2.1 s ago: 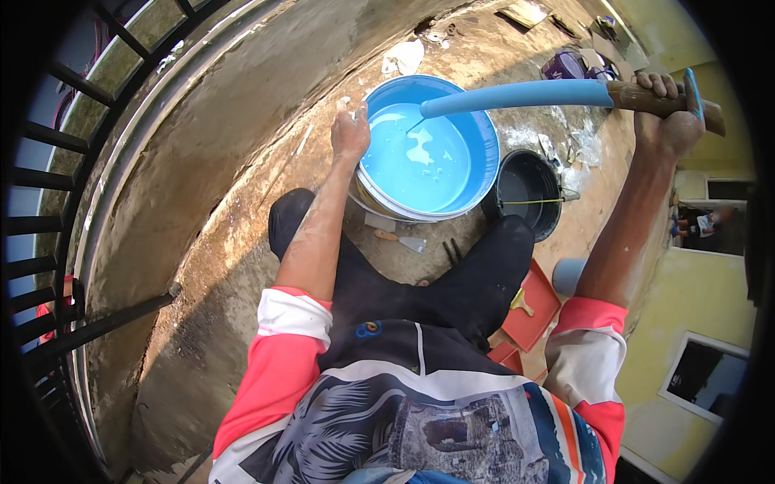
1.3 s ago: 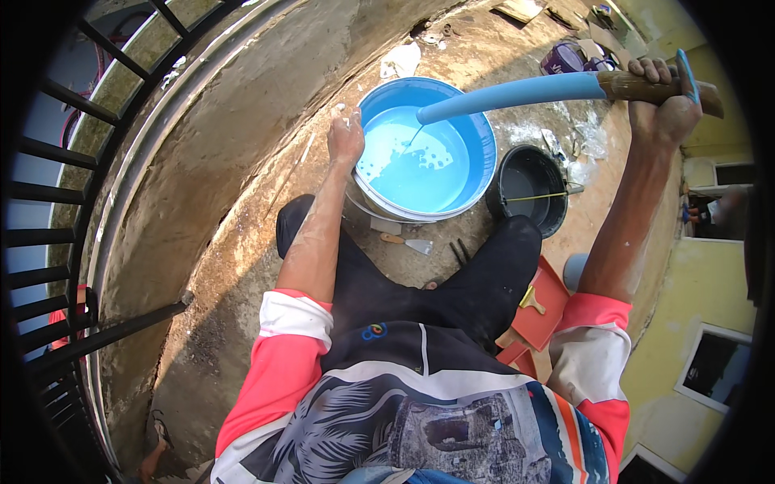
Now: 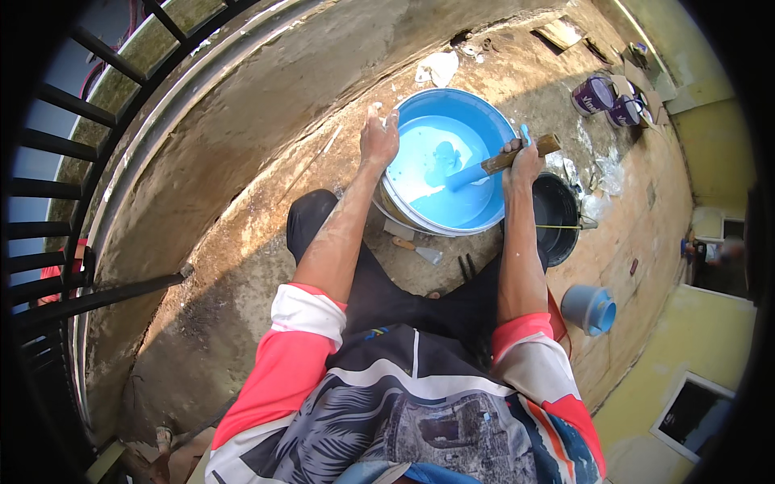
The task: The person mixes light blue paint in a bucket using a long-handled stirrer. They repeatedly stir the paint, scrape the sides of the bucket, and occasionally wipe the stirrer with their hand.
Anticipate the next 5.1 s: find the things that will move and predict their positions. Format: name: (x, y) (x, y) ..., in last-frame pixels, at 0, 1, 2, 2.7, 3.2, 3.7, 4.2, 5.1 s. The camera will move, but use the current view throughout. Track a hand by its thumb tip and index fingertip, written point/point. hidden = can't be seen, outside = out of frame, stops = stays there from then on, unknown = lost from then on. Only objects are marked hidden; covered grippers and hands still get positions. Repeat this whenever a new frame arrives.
wooden stirring stick coated in blue paint: (499, 163) (582, 141) (587, 131) (585, 132) (489, 138) (468, 139) (457, 139) (452, 133)
left hand: (395, 111)/(377, 111) (395, 111)/(377, 107) (394, 111)/(375, 107) (397, 112)/(378, 107) (410, 108)/(375, 89) (542, 138)/(544, 112) (538, 134)/(541, 105) (531, 126)/(534, 94)
right hand: (524, 130)/(523, 137) (690, 139)/(683, 151) (697, 125)/(692, 133) (673, 103)/(665, 102) (493, 100)/(496, 113) (476, 151)/(500, 125) (547, 227)/(548, 228) (541, 222)/(541, 222)

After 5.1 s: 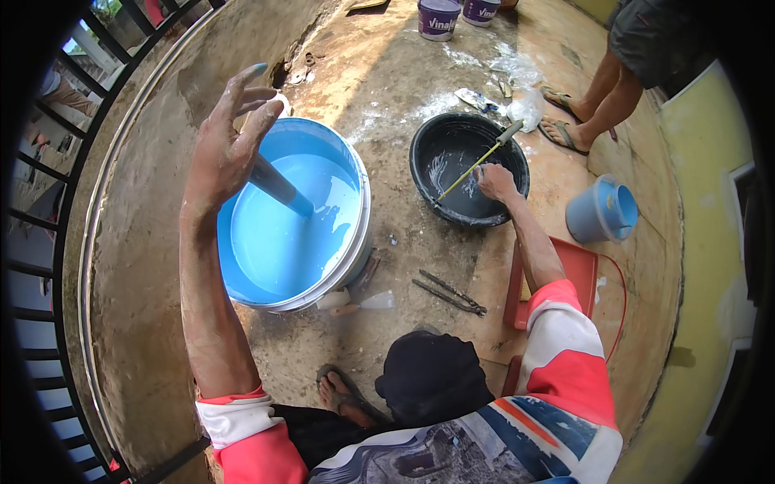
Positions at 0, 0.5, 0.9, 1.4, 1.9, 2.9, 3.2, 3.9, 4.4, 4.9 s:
wooden stirring stick coated in blue paint: (269, 179) (271, 176) (232, 218) (225, 223) (212, 228) (199, 234) stops
black bucket with yellow handle: (469, 171) (469, 171) (462, 172) (479, 180) (483, 198) (418, 194) (381, 191) (320, 201) (300, 212) (286, 223)
left hand: (274, 102)/(263, 68) (250, 98)/(248, 82) (166, 193)/(169, 184) (126, 214)/(131, 201) (87, 243)/(75, 233) (377, 196)/(403, 183) (366, 190)/(401, 180) (365, 194)/(395, 176) stops
right hand: (478, 172)/(480, 173) (533, 123)/(504, 117) (523, 115)/(507, 117) (537, 79)/(538, 104) (619, 5)/(618, 29) outside outside outside outside outside

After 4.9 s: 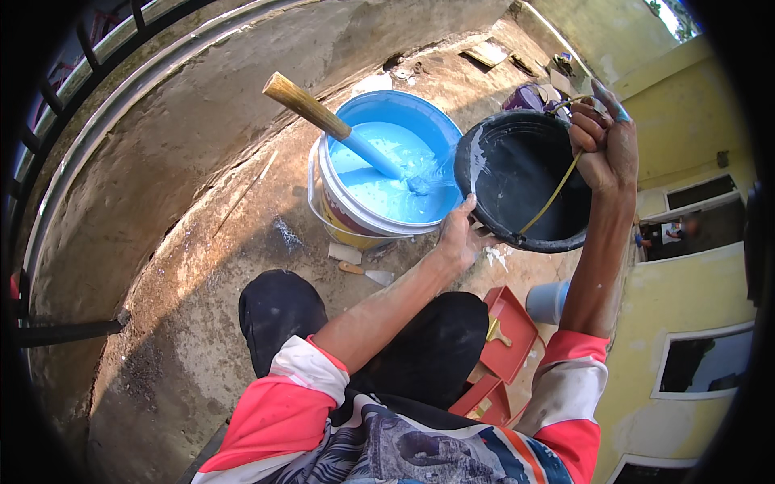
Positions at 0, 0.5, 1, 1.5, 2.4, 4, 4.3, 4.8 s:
wooden stirring stick coated in blue paint: (335, 128) (335, 128) (335, 128) (335, 128) (460, 110) (421, 135) (388, 130) (386, 155)
black bucket with yellow handle: (524, 181) (526, 178) (535, 190) (508, 216) (491, 205) stops
left hand: (473, 194)/(488, 196) (472, 193)/(490, 196) (491, 184)/(498, 190) (474, 195)/(456, 177) (533, 70)/(528, 42) (464, 116)/(455, 108) (436, 100)/(433, 101) (469, 131)/(463, 119)
right hand: (596, 90)/(596, 99) (593, 88)/(595, 94) (618, 122)/(614, 133) (563, 167)/(564, 181) (485, 121)/(507, 81) (367, 141)/(379, 131) (377, 147)/(378, 137) (384, 156)/(390, 135)

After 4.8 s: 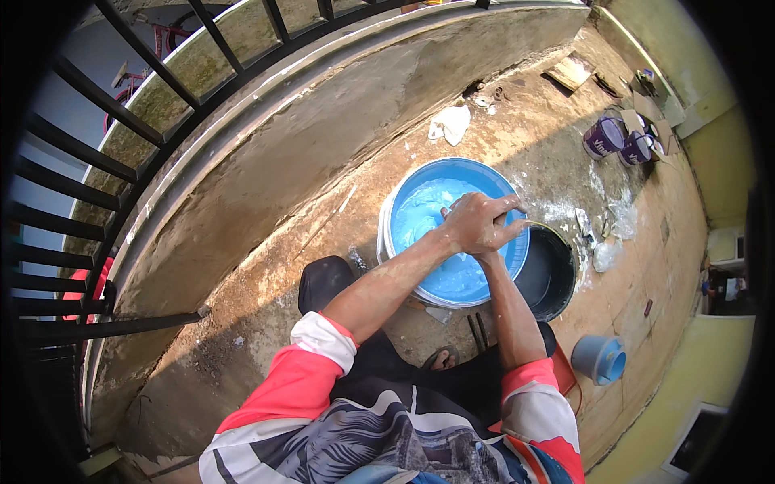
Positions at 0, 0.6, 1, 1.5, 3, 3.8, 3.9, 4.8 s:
wooden stirring stick coated in blue paint: (451, 215) (455, 214) (473, 226) (473, 218) hidden (490, 234) (489, 232) hidden
left hand: (520, 224)/(517, 207) (523, 227)/(511, 210) (542, 213)/(530, 201) (534, 205)/(521, 194) (540, 214)/(529, 191) (555, 239)/(552, 213) (555, 224)/(547, 199) (550, 223)/(542, 198)
right hand: (445, 225)/(454, 201) (447, 218)/(456, 206) (463, 225)/(473, 217) (463, 221)/(471, 214) (471, 220)/(477, 212) (485, 228)/(491, 228) (479, 228)/(485, 228) (478, 229)/(483, 228)

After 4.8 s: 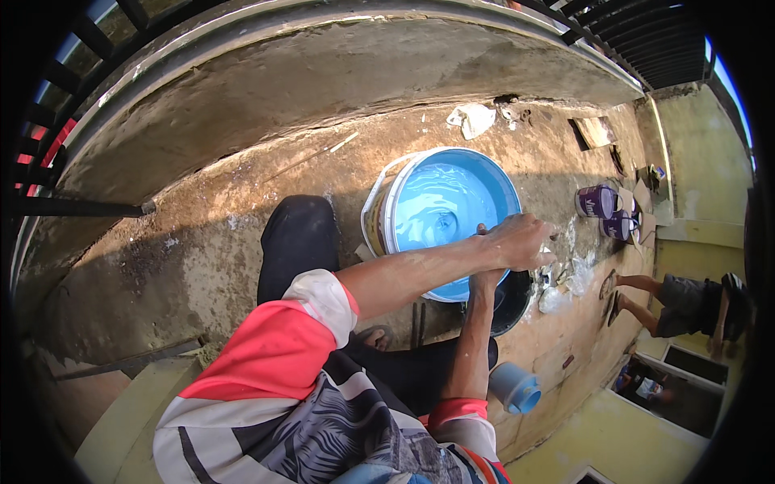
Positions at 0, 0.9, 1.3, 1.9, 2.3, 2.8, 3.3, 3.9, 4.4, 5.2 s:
wooden stirring stick coated in blue paint: hidden (470, 233) (475, 233) (470, 227) (468, 228) (470, 233) (463, 224) (453, 212) (479, 199) hidden
left hand: (551, 263)/(552, 237) (546, 260)/(544, 235) (549, 259)/(552, 233) (534, 282)/(541, 261) (532, 282)/(543, 261) (535, 278)/(543, 253) (546, 260)/(549, 233) (539, 243)/(538, 216) (553, 234)/(556, 213) (546, 219)/(543, 200)
right hand: (477, 234)/(482, 236) (472, 228)/(478, 226) (475, 229)/(480, 229) (480, 223)/(489, 222) (480, 222)/(483, 224) (467, 236)/(480, 227) (471, 229)/(485, 221) (467, 206)/(475, 198) (479, 195)/(489, 187) (472, 192)/(488, 184)

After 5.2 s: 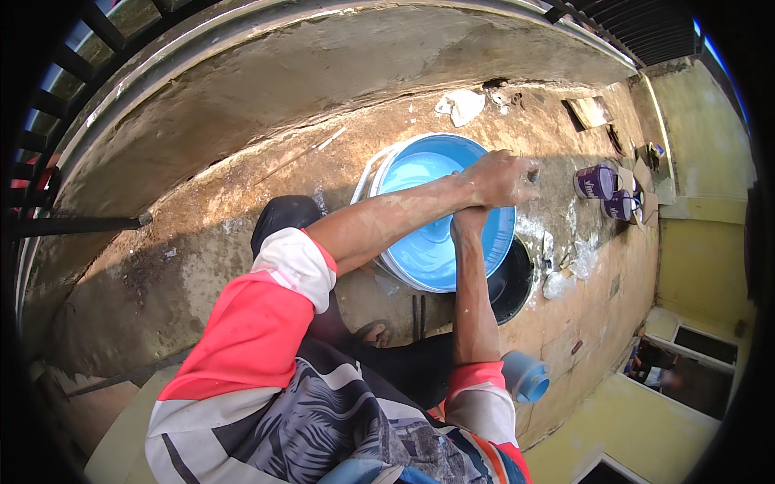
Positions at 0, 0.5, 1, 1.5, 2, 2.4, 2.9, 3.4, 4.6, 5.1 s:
left hand: (535, 196)/(531, 177) (542, 209)/(542, 185) (538, 223)/(541, 197) (548, 226)/(549, 203) (543, 210)/(545, 186) (539, 219)/(541, 194) (539, 209)/(536, 184) (538, 206)/(534, 188) (535, 199)/(530, 177) (535, 221)/(538, 201)
right hand: (457, 175)/(474, 166) (458, 178)/(475, 167) (462, 180)/(479, 169) (474, 190)/(489, 180) (465, 193)/(480, 184) (464, 191)/(484, 182) (458, 193)/(480, 181) (456, 186)/(474, 177) (454, 179)/(475, 169) (460, 179)/(477, 174)

